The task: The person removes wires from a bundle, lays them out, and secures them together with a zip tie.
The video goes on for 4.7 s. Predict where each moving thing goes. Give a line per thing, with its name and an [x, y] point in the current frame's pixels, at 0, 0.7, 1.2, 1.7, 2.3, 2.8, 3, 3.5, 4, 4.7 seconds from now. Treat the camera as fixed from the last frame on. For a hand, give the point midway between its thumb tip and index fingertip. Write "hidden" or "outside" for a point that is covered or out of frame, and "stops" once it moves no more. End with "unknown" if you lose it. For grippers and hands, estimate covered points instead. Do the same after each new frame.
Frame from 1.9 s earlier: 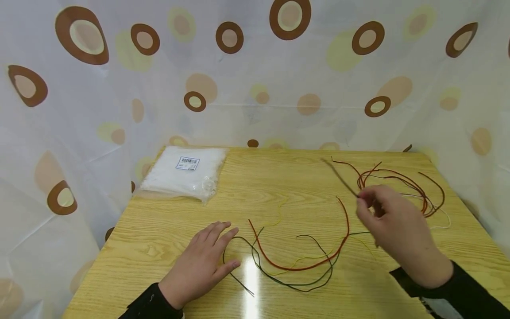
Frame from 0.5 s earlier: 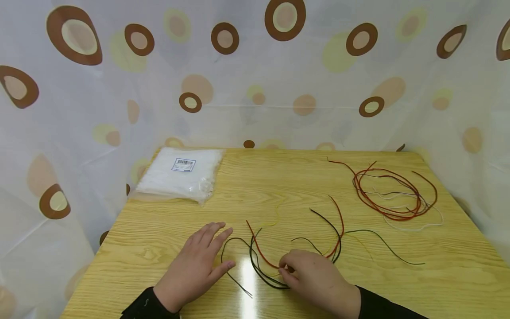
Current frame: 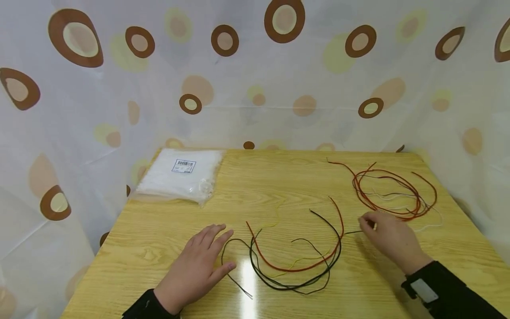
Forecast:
thin brown wire: [393, 194] [393, 194] [386, 194] [391, 175] [351, 189] [302, 210] [280, 236] [286, 290] [292, 285] [292, 285]
right hand: [359, 222] [391, 196] [383, 198] [384, 179] [345, 190] [294, 207] [287, 232] [324, 263] [344, 274] [352, 261]

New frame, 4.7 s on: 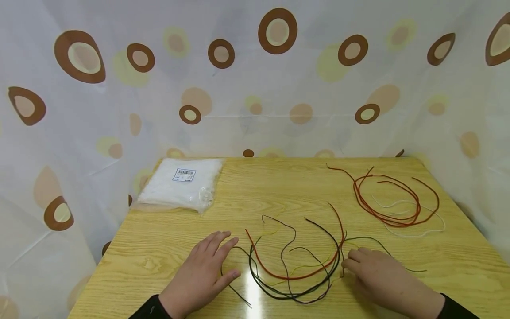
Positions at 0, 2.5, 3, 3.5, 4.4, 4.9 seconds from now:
white wire: [433, 231] hidden hidden [458, 184] [295, 228] [285, 269]

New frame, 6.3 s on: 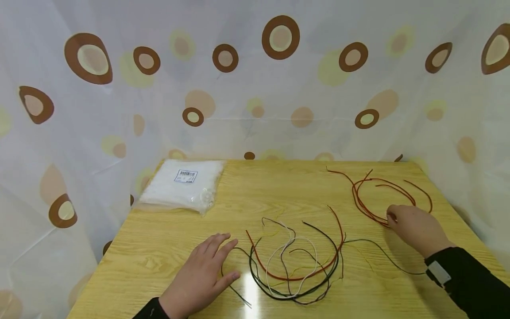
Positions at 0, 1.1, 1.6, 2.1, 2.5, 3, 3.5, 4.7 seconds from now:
kinked red wire: [387, 221] [393, 209] [406, 185] [410, 181] [365, 199] [318, 227] [298, 263] [288, 291]
right hand: [387, 220] [393, 214] [405, 188] [410, 186] [368, 200] [319, 229] [302, 264] [335, 243]

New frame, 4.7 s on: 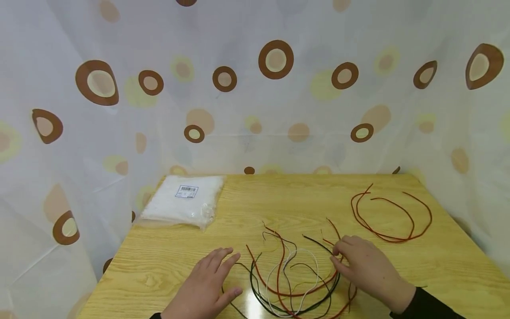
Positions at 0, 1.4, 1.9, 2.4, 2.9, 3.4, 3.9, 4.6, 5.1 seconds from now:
curved red wire: [398, 240] [382, 218] [385, 205] [356, 214] [306, 251] [281, 293] [290, 293] stops
U-shaped red wire: [397, 242] [397, 242] [397, 242] [397, 242] [397, 242] [397, 242] [397, 242] [383, 224] [379, 224]
left hand: [247, 267] [245, 266] [245, 266] [243, 265] [240, 265] [241, 259] [246, 251] [244, 246] [244, 247]
right hand: [335, 257] [383, 219] [384, 206] [355, 216] [310, 255] [289, 299] [296, 297] [379, 237] [380, 238]

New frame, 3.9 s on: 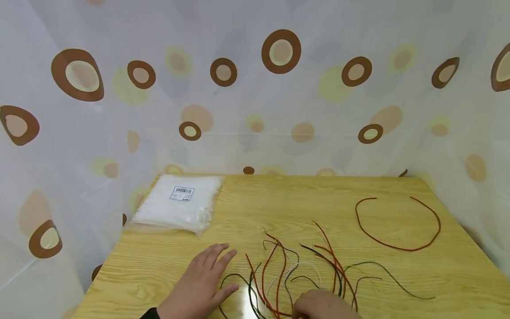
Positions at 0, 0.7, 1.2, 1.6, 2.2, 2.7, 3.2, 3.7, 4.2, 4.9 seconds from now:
U-shaped red wire: [406, 249] [398, 245] [392, 244] [390, 241] [362, 223] [317, 235] [290, 282] [289, 309] [284, 314] [252, 308]
left hand: [244, 262] [243, 257] [242, 257] [241, 256] [238, 257] [233, 258] [232, 259] [232, 260] [228, 261] [216, 262]
right hand: [297, 314] [385, 246] [387, 248] [386, 244] [365, 226] [328, 237] [309, 285] outside [298, 316] [231, 231]

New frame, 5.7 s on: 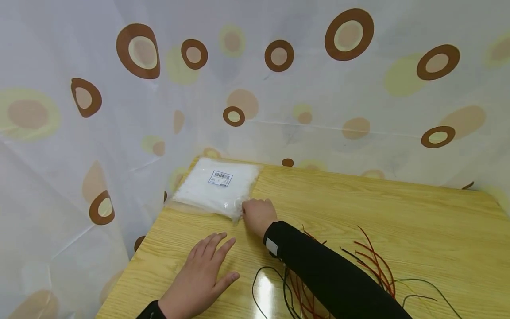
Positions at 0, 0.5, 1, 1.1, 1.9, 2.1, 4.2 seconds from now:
white zip tie: hidden [243, 206] [261, 214] [264, 214] [293, 224] [312, 225] hidden
left hand: [242, 253] [242, 253] [249, 256] [251, 257] [267, 262] [278, 265] [343, 309]
right hand: [251, 213] [259, 214] [283, 221] [286, 222] [311, 244] [333, 243] unknown

